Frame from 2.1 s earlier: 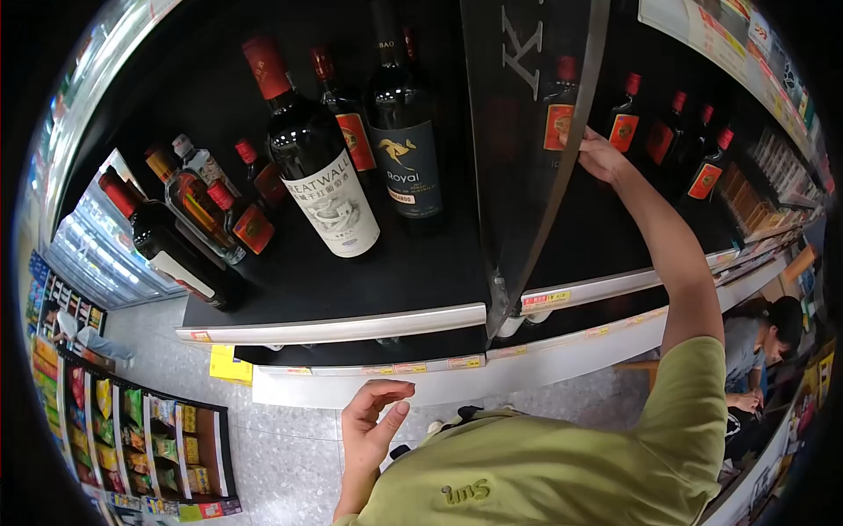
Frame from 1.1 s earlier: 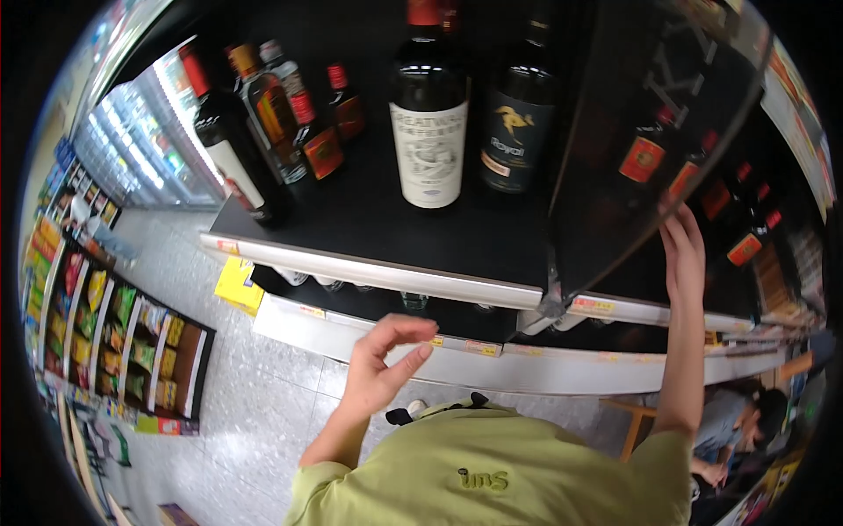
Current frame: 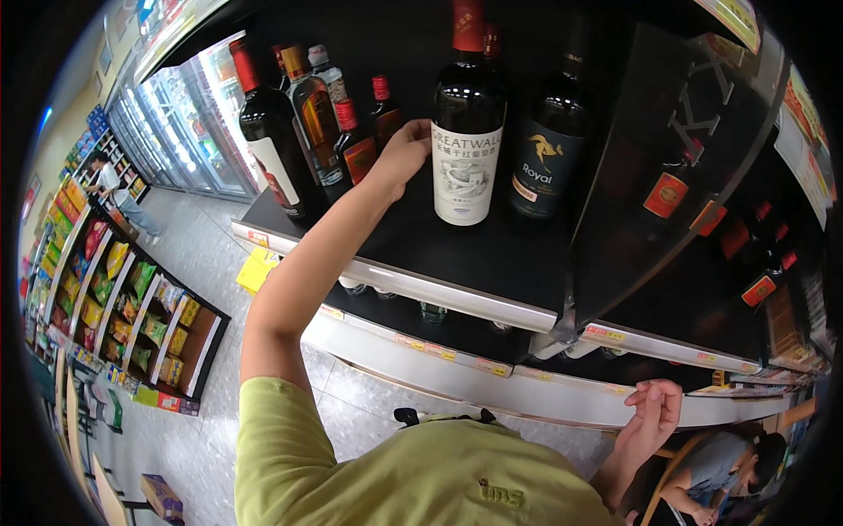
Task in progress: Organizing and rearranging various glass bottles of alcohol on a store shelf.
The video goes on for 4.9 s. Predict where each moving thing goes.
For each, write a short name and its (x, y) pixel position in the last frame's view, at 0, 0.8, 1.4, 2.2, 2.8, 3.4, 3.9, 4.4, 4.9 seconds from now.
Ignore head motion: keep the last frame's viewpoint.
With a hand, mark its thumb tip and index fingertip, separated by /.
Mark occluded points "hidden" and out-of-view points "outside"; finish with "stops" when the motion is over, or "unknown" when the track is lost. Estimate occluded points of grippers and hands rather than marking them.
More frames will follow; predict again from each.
small dark flask bottle with red cap and red label: (357, 150) (356, 149) (345, 206) (637, 376) (641, 196) (606, 173) (605, 176) (614, 180) (618, 176)
left hand: (442, 137)/(438, 126) (368, 145)/(353, 129) (345, 216)/(315, 158) (562, 438)/(588, 364) (453, 384)/(451, 361) (442, 378)/(438, 359) (443, 374)/(443, 354) (440, 365)/(443, 347) (398, 171)/(376, 134)
right hand: (655, 390)/(652, 384) (621, 381)/(619, 380) (597, 390)/(598, 384) (601, 411)/(619, 363) (627, 211)/(631, 193) (598, 187)/(599, 175) (597, 195)/(594, 177) (616, 200)/(619, 186) (711, 322)/(715, 298)

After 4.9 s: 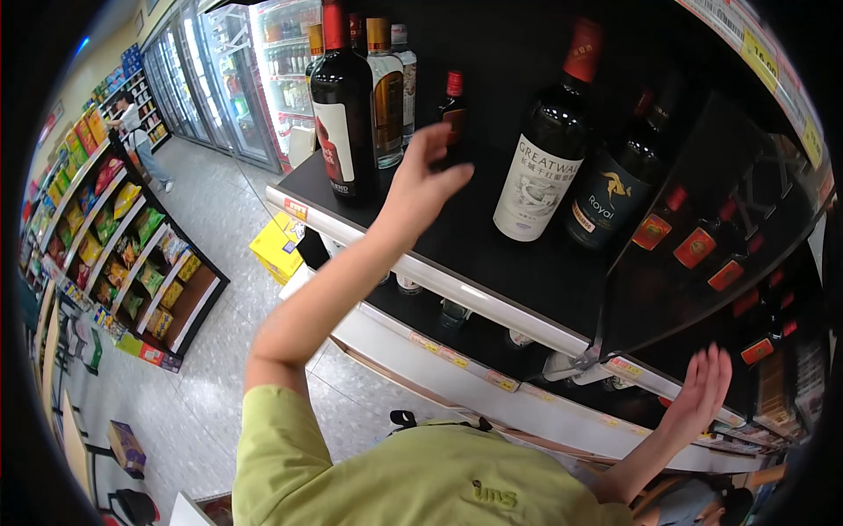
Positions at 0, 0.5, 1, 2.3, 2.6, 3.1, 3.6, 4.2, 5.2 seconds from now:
small dark flask bottle with red cap and red label: (452, 113) (452, 108) (440, 175) (692, 279) (671, 257) (667, 254) (662, 256) (656, 252) (656, 252)
left hand: (468, 173)/(449, 129) (465, 119)/(440, 106) (458, 179)/(435, 141) (491, 398)/(494, 376) (481, 396)/(483, 377) (482, 392)/(484, 375) (484, 376)/(490, 362) (480, 243)/(464, 191) (415, 231)/(402, 181)
right hand: (715, 372)/(722, 351) (676, 417)/(676, 410) (616, 435)/(622, 414) (673, 276)/(676, 257) (650, 255)/(654, 238) (642, 253)/(646, 234) (654, 265)/(656, 249) (694, 404)/(686, 393) (533, 411)/(530, 413)

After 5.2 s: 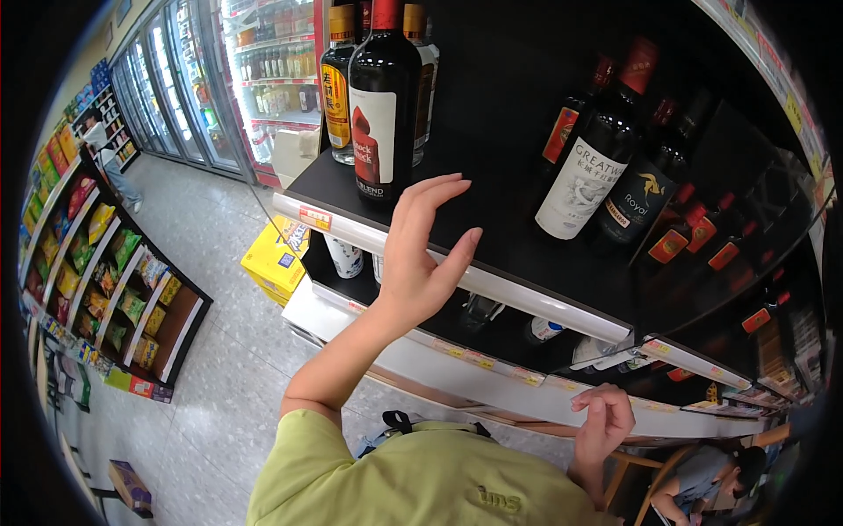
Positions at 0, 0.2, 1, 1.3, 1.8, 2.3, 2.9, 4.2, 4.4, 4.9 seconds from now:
large dark flask bottle with maroon cap and red label: (566, 128) (566, 128) hidden hidden (520, 120) (504, 127) (593, 281) (754, 391) (760, 368) (738, 284)
left hand: (475, 234)/(466, 181) (520, 189)/(509, 138) (572, 111)/(568, 97) (549, 93)/(552, 88) (549, 102)/(511, 75) (539, 131)/(487, 85) (588, 320)/(611, 237) (554, 388)/(563, 383) (550, 382)/(559, 379) (552, 393)/(562, 391)
right hand: (595, 399)/(589, 402) (574, 401)/(574, 401) (604, 441)/(600, 444) (605, 441)/(602, 445) (612, 441)/(609, 443) (601, 423)/(599, 428) (561, 386)/(637, 334) (748, 400)/(752, 394) (756, 374)/(758, 367) (728, 290)/(734, 277)

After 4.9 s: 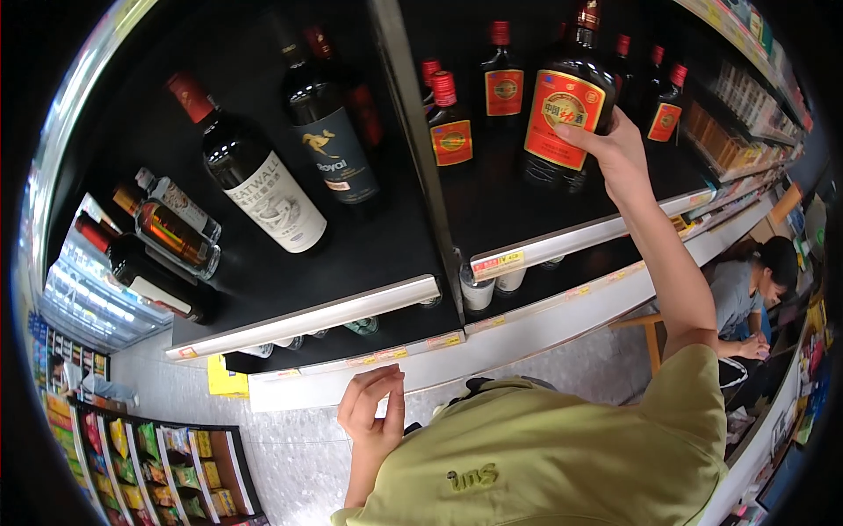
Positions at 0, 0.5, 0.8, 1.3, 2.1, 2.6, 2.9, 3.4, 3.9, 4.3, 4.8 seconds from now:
large dark flask bottle with maroon cap and red label: (569, 112) (521, 105) stops
large dark flask bottle with maroon cap and red label: (356, 105) (356, 105) hidden hidden hidden hidden hidden hidden hidden hidden (210, 216)
left hand: (397, 382)/(396, 380) (371, 393)/(368, 390) (370, 385)/(366, 380) (345, 362)/(337, 353) (281, 122)/(289, 115) unknown
right hand: (562, 128)/(572, 104) (516, 121)/(533, 100) (514, 121)/(532, 95) (574, 134)/(590, 110) (574, 306)/(573, 297) (586, 312)/(585, 303) (580, 305)/(579, 298) (570, 303)/(569, 298) (570, 304)/(570, 299) (570, 295)/(565, 293) (548, 287)/(544, 285)

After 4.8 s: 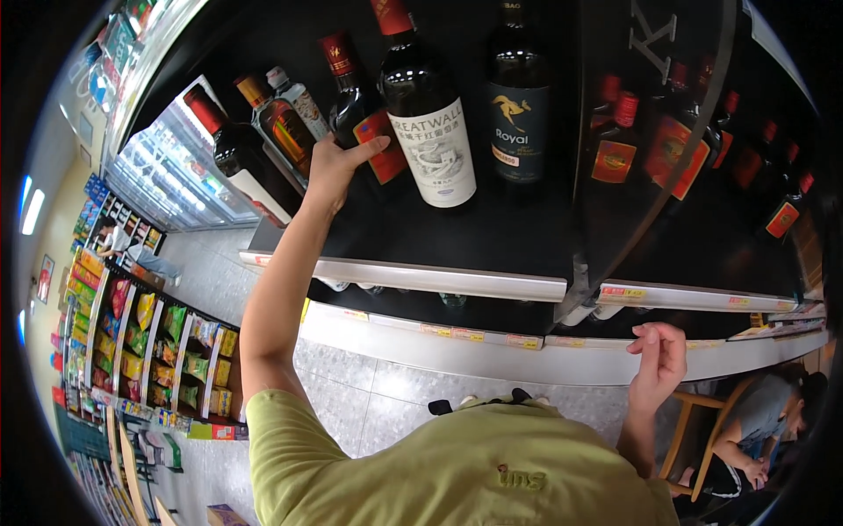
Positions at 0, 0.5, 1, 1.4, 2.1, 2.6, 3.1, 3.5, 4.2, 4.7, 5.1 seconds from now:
large dark flask bottle with maroon cap and red label: (369, 134) (308, 185) (446, 404) (662, 391) (787, 260) (766, 179) (750, 170) (747, 173) stops
left hand: (385, 143)/(374, 127) (343, 219)/(314, 194) (440, 428)/(434, 320) (600, 459)/(628, 340) (570, 425)/(589, 391) (573, 424)/(582, 391) (581, 422)/(584, 388) (584, 419)/(586, 388) (584, 422)/(591, 392) (586, 425)/(591, 395) (583, 417)/(590, 391)
right hand: (651, 332)/(647, 329) (584, 358)/(591, 346) (490, 452)/(489, 321) (604, 449)/(658, 356) (780, 271)/(775, 252) (755, 188)/(757, 175) (738, 178)/(744, 165) (734, 180)/(740, 168) (730, 183)/(737, 169) (725, 188)/(731, 173) (748, 208)/(753, 189)

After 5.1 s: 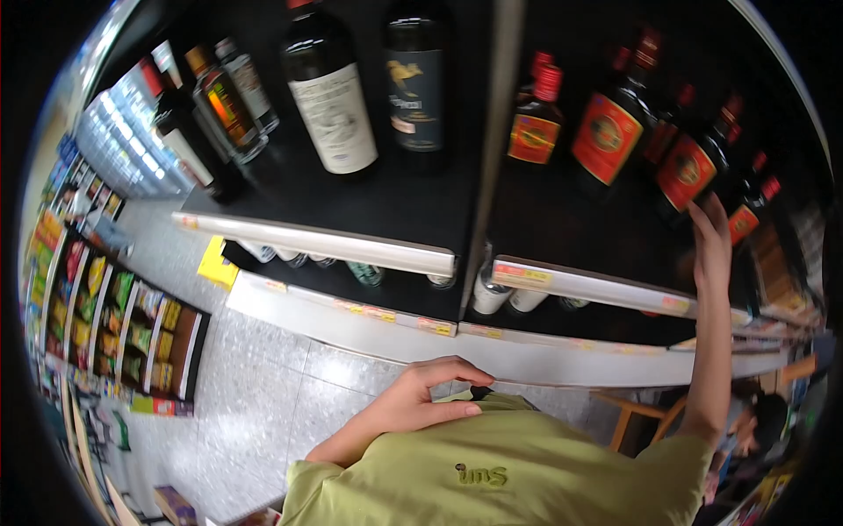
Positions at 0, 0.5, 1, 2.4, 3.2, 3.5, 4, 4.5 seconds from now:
Knock Knock wine bottle with red and white label: (188, 135) (188, 135) (188, 135) (218, 122) (244, 104) (235, 106) stops
clear liquor bottle with gold cap and yellow label: hidden hidden (151, 143) (151, 143) (151, 143) (181, 134) (183, 133) (159, 154)
left hand: (475, 407)/(486, 379) (411, 374)/(421, 349) (244, 220)/(205, 199) (256, 163)/(225, 154) (266, 154)/(237, 152) (209, 126)/(177, 124) (214, 131)/(203, 124) (197, 165)/(151, 147)
right hand: (693, 205)/(702, 190) (622, 336)/(607, 316) (415, 351)/(416, 348) (374, 356)/(375, 362) (381, 356)/(381, 360) (379, 357)/(379, 361) (377, 358)/(379, 361) (339, 355)/(344, 345)

